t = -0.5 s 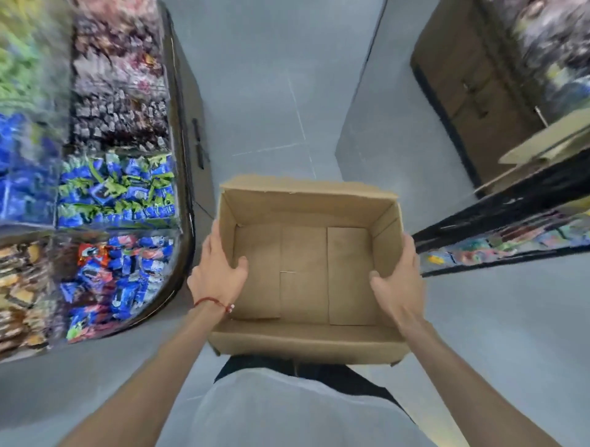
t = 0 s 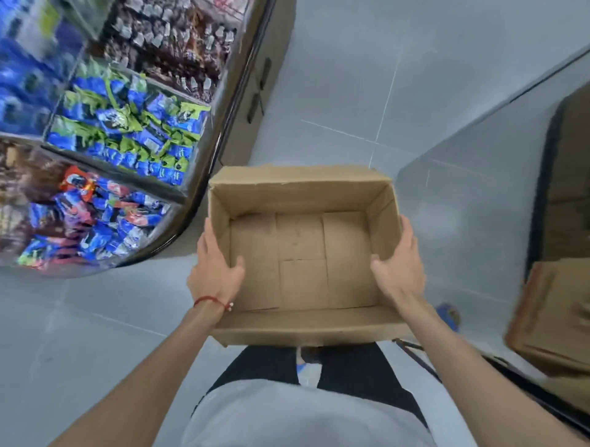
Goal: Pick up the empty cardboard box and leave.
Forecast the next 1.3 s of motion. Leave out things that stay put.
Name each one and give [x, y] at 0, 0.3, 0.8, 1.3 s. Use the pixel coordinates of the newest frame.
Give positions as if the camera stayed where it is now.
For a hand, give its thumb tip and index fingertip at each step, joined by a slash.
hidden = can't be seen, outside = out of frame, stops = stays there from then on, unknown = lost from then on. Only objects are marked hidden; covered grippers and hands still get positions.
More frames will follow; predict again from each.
empty open cardboard box: [304, 256] [305, 235] [282, 228] [269, 220]
left hand: [241, 256]/[206, 219] [258, 257]/[223, 234] [263, 254]/[235, 248] [266, 249]/[238, 253]
right hand: [378, 256]/[406, 217] [362, 220]/[367, 182] [315, 206]/[310, 180] [296, 197]/[284, 172]

